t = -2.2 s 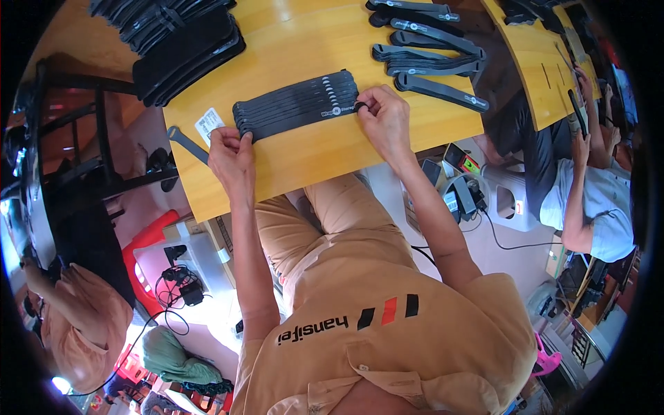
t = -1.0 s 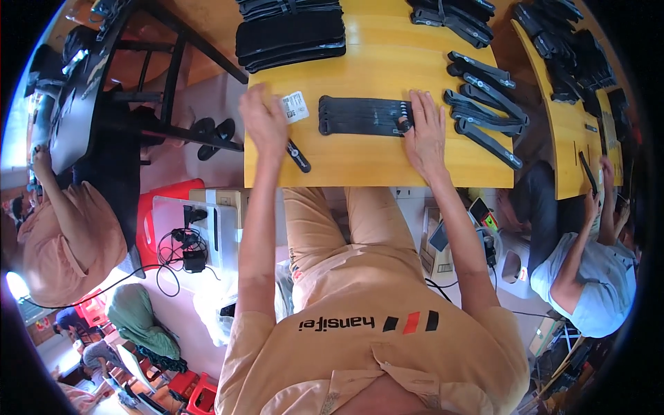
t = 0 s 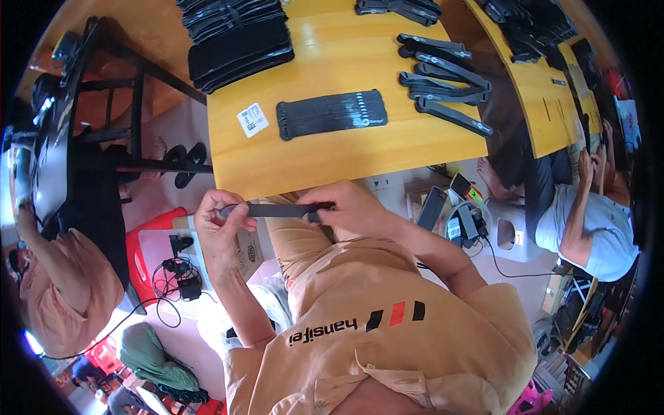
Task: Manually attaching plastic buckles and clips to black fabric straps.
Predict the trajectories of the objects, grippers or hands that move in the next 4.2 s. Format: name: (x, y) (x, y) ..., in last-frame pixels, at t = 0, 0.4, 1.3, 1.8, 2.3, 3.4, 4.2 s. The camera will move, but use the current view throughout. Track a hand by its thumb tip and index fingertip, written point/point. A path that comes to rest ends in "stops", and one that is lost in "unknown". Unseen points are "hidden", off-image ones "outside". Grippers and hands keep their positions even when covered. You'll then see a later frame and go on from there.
single gray strap: (275, 211) (324, 163) (337, 129) (339, 130) (338, 129) (339, 129) hidden
left hand: (248, 205)/(238, 200) (274, 166)/(270, 163) (287, 134)/(283, 135) (288, 134)/(284, 136) (288, 132)/(283, 135) (286, 133)/(277, 135) (339, 114)/(314, 86)
right hand: (321, 216)/(299, 205) (390, 159)/(376, 155) (391, 128)/(388, 125) (390, 126)/(387, 123) (389, 125)/(387, 122) (388, 123)/(387, 120) (356, 116)/(350, 86)

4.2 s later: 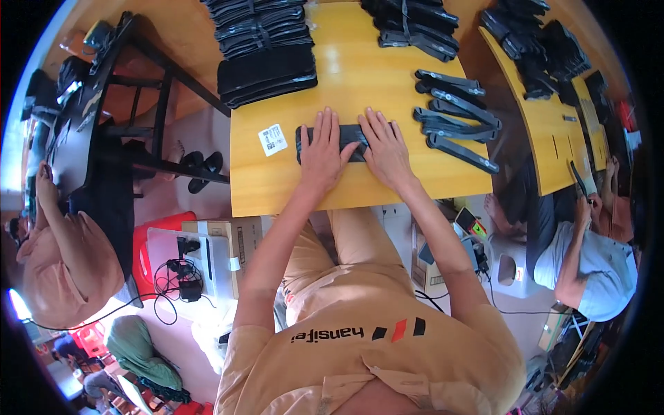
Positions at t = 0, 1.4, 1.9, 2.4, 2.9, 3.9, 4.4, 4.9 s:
sheet of overlapping gray straps: (348, 143) (348, 142) (348, 140) (355, 139) (329, 165) (337, 180) (336, 185) (327, 184)
left hand: (354, 142)/(333, 113) (307, 127)/(289, 115) (307, 119)/(292, 135) (318, 114)/(310, 129) (247, 156)/(246, 180) (308, 208)/(307, 199) (285, 195)/(296, 192) (269, 179)/(285, 181)
right hand: (370, 146)/(367, 116) (391, 141)/(388, 120) (413, 154)/(407, 139) (414, 152)/(408, 138) (422, 150)/(418, 136) (372, 144)/(367, 138) (378, 133)/(378, 158) (380, 133)/(368, 157)

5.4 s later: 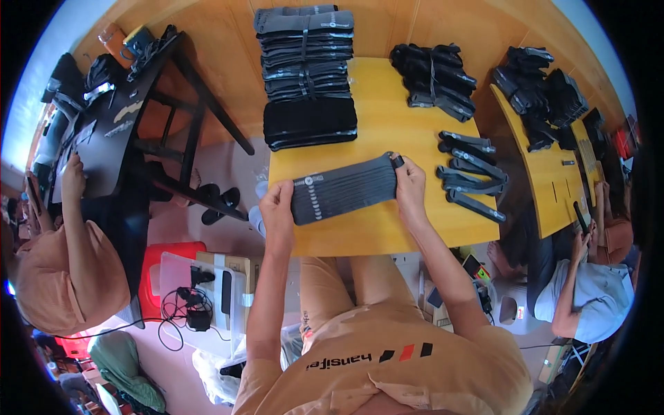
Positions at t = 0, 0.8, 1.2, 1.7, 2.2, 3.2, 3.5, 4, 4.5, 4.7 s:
sheet of overlapping gray straps: (345, 188) (311, 117) stops
stacked bundle of gray straps: (475, 205) (475, 205) (475, 205) (475, 205) (475, 205) (468, 205) (473, 248) (459, 238) (380, 246) (386, 250)
left hand: (287, 179)/(296, 185) (270, 100)/(266, 103) (270, 107)/(269, 108) (269, 97)/(264, 94) (311, 122)/(307, 98) (461, 188)/(464, 170) (460, 186)/(463, 170) (413, 226)/(414, 221) (384, 286)/(389, 272) (394, 288)/(402, 281)
right hand: (394, 153)/(384, 165) (355, 102)/(358, 98) (353, 106)/(356, 103) (359, 99)/(362, 90) (336, 124)/(336, 100) (477, 220)/(478, 205) (483, 261)/(483, 250) (454, 254)/(456, 239) (381, 259)/(383, 249) (386, 256)/(387, 251)

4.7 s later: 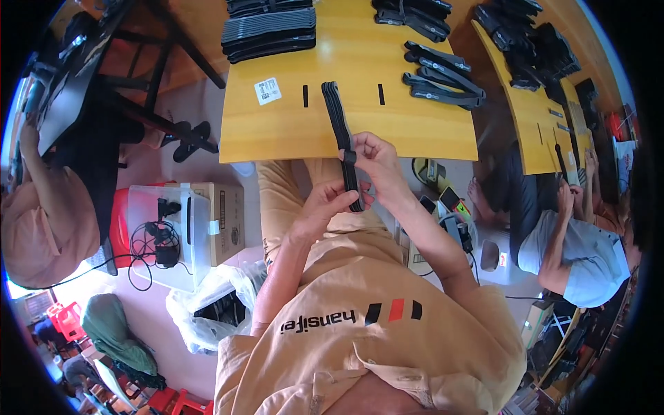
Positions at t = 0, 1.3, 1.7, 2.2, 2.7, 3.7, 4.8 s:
stacked bundle of gray straps: (342, 142) (312, 113) (299, 120) (311, 121) (307, 120) (307, 119) (332, 136)
left hand: (356, 191)/(366, 187) (347, 162)/(347, 149) (344, 158)/(340, 148) (344, 156)/(348, 153) (345, 162)/(346, 159) (349, 169)/(347, 156) (346, 190)/(349, 183)
right hand: (345, 153)/(347, 149) (355, 174)/(358, 157) (359, 171)/(353, 152) (370, 173)/(359, 159) (365, 175)/(358, 164) (357, 171)/(358, 161) (369, 191)/(363, 190)

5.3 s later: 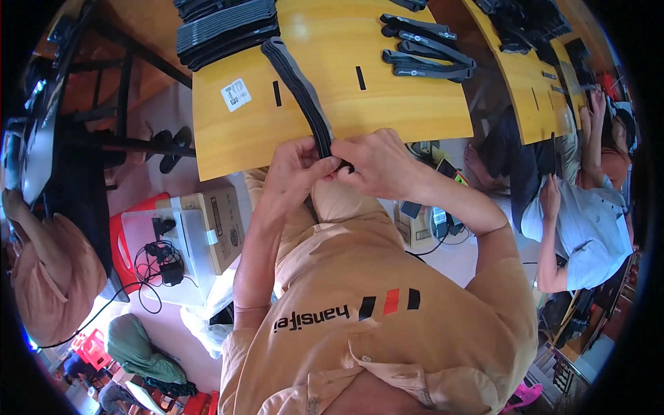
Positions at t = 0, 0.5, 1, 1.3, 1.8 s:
stacked bundle of gray straps: (305, 99) (327, 125) (320, 122) (318, 118) (336, 138)
left hand: (338, 161)/(340, 152) (336, 176)/(346, 168) (333, 172)/(341, 165) (337, 178)/(341, 172) (350, 197)/(353, 186)
right hand: (344, 167)/(346, 157) (356, 176)/(355, 186) (351, 173)/(352, 184) (353, 179)/(354, 177) (355, 204)/(350, 216)

